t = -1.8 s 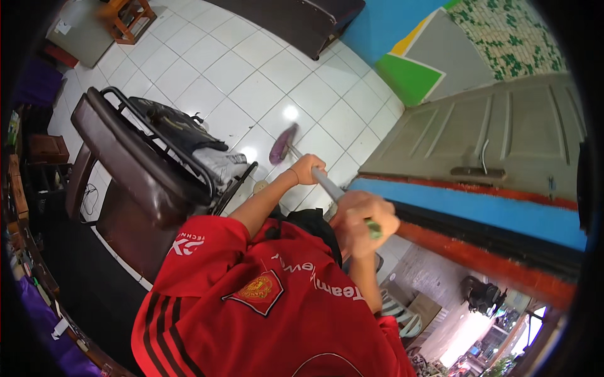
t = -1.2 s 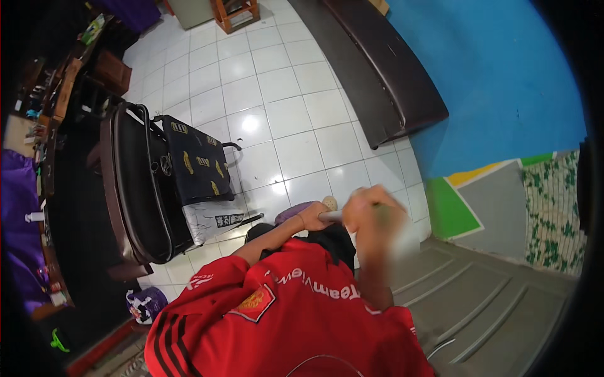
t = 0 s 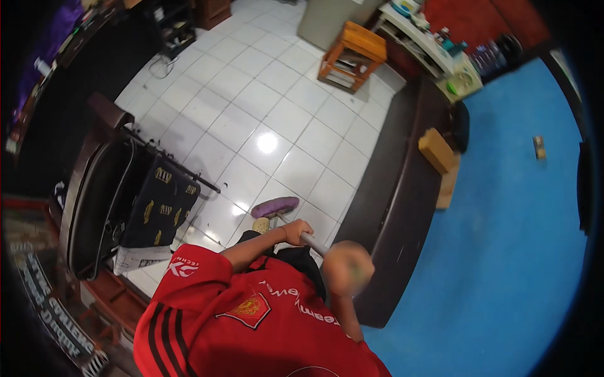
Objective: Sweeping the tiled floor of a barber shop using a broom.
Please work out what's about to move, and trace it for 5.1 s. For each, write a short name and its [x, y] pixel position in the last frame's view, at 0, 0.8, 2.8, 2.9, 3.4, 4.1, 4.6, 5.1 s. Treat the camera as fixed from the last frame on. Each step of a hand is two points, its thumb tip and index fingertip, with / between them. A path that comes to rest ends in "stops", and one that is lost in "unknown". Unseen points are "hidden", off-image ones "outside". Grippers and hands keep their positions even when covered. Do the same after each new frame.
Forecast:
broom with gray handle and purple bristles: [308, 238] [349, 119] outside outside outside outside outside outside
left hand: [312, 243]/[301, 238] [336, 145]/[326, 150] outside outside outside outside outside outside
right hand: [338, 260]/[338, 258] [379, 64]/[382, 70] outside outside outside outside outside outside

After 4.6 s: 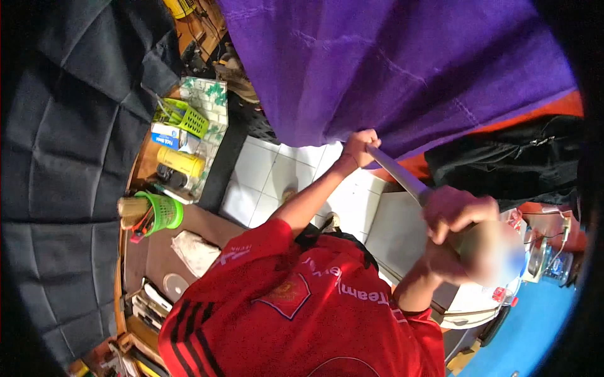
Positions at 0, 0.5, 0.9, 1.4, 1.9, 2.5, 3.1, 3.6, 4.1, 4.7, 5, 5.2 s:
broom with gray handle and purple bristles: [376, 154] [327, 147] [339, 188] [382, 175] [381, 216] [388, 199] [321, 178] [295, 165] [277, 176] [230, 165] [243, 172] [253, 140]
left hand: [378, 142]/[372, 144] [337, 150]/[331, 149] [332, 199]/[333, 192] [385, 181]/[374, 182] [371, 224]/[367, 221] [396, 212]/[377, 209] [340, 181]/[327, 186] [322, 168]/[307, 177] [307, 181]/[292, 188] [258, 160]/[255, 169] [276, 172]/[269, 179] [278, 141]/[273, 152]
right hand: [489, 251]/[448, 229] [346, 172]/[338, 178] [420, 182]/[387, 202] [473, 247]/[450, 245] [482, 229]/[458, 240] [535, 298]/[514, 291] [360, 185]/[350, 186] [312, 244]/[336, 246] [289, 206]/[292, 202] [212, 204]/[211, 200] [245, 183]/[244, 184] [309, 139]/[316, 131]

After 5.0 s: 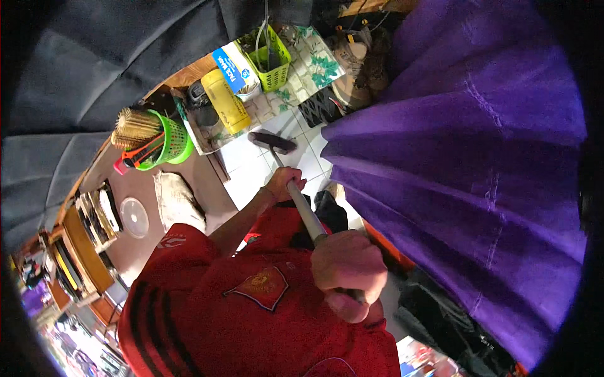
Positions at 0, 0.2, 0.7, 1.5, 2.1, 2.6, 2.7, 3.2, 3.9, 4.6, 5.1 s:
broom with gray handle and purple bristles: [293, 188] [335, 182] [359, 202] [334, 188] [275, 197] [322, 167] [337, 155] [360, 162] [298, 235] [348, 189] [303, 227]
left hand: [308, 184]/[296, 184] [336, 166]/[324, 172] [346, 179]/[339, 185] [332, 166]/[327, 168] [280, 170]/[277, 173] [319, 135]/[314, 147] [329, 126]/[323, 136] [343, 125]/[336, 130] [277, 202]/[273, 203] [335, 131]/[326, 133] [287, 186]/[280, 185]
right hand: [335, 295]/[329, 287] [415, 326]/[421, 317] [430, 270]/[435, 263] [454, 246]/[444, 237] [362, 266]/[354, 260] [483, 113]/[459, 121] [532, 88]/[501, 92] [516, 153]/[460, 166] [420, 262]/[382, 249] [467, 299]/[455, 263] [422, 281]/[400, 248]

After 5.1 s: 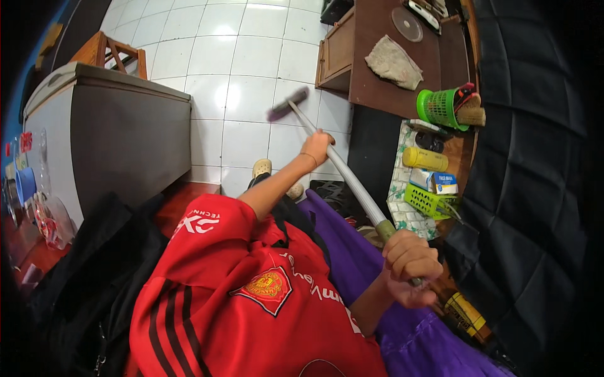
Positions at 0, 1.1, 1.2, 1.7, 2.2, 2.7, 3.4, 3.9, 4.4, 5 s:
broom with gray handle and purple bristles: [333, 156] [268, 112] [272, 91] [299, 47] [296, 71] [294, 25] [216, 91] [221, 24] [191, 126] [187, 40]
left hand: [327, 148]/[331, 143] [277, 113]/[273, 125] [280, 95]/[276, 107] [303, 56]/[298, 68] [304, 77]/[300, 91] [315, 39]/[309, 42] [246, 95]/[242, 97] [276, 33]/[269, 35] [226, 129]/[223, 131] [238, 38]/[233, 45]
right hand: [429, 292]/[398, 269] [376, 17]/[374, 36] [406, 1]/[392, 20] unknown

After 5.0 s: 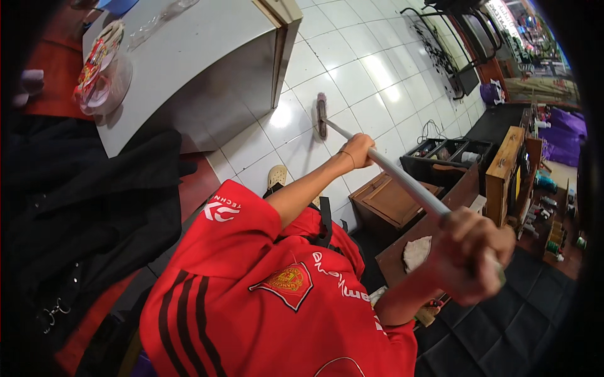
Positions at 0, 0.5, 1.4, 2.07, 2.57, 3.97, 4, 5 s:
broom with gray handle and purple bristles: [375, 156] [300, 187] [366, 179] [440, 138] [383, 192] [337, 339] [337, 339] [358, 314]
left hand: [373, 156]/[365, 155] [302, 181]/[291, 186] [331, 181]/[318, 181] [411, 146]/[401, 142] [323, 213]/[325, 210] [301, 299]/[307, 299] [299, 302]/[304, 302] [324, 294]/[328, 291]
right hand: [488, 260]/[482, 254] [434, 227]/[424, 228] [488, 205]/[473, 205] [531, 227]/[518, 228] [538, 281]/[514, 265] outside outside outside

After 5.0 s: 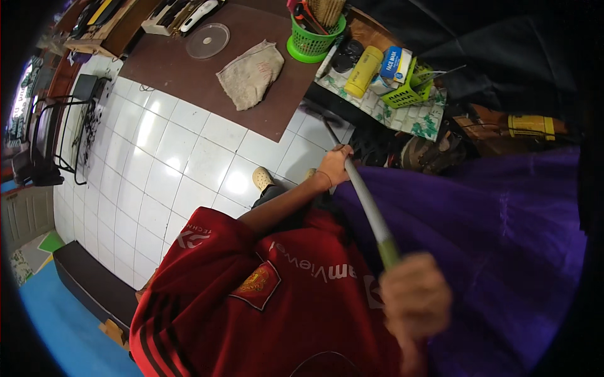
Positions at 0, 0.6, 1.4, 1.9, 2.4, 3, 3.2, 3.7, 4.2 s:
broom with gray handle and purple bristles: [350, 167] [340, 188] [290, 183] [328, 182] [313, 180] [332, 188] [343, 211] [353, 211] [345, 188]
left hand: [354, 161]/[349, 155] [339, 183]/[336, 178] [303, 176]/[299, 172] [350, 178]/[346, 169] [325, 184]/[324, 176] [329, 186]/[327, 174] [338, 200]/[331, 179] [342, 212]/[336, 207] [342, 216]/[336, 210]
right hand: [375, 332]/[394, 307] [413, 343]/[405, 296] [425, 319]/[366, 280] [395, 342]/[392, 327] [438, 237]/[421, 236] [464, 213]/[449, 235] [462, 228]/[447, 248] [461, 213]/[448, 230] [460, 218]/[458, 214]

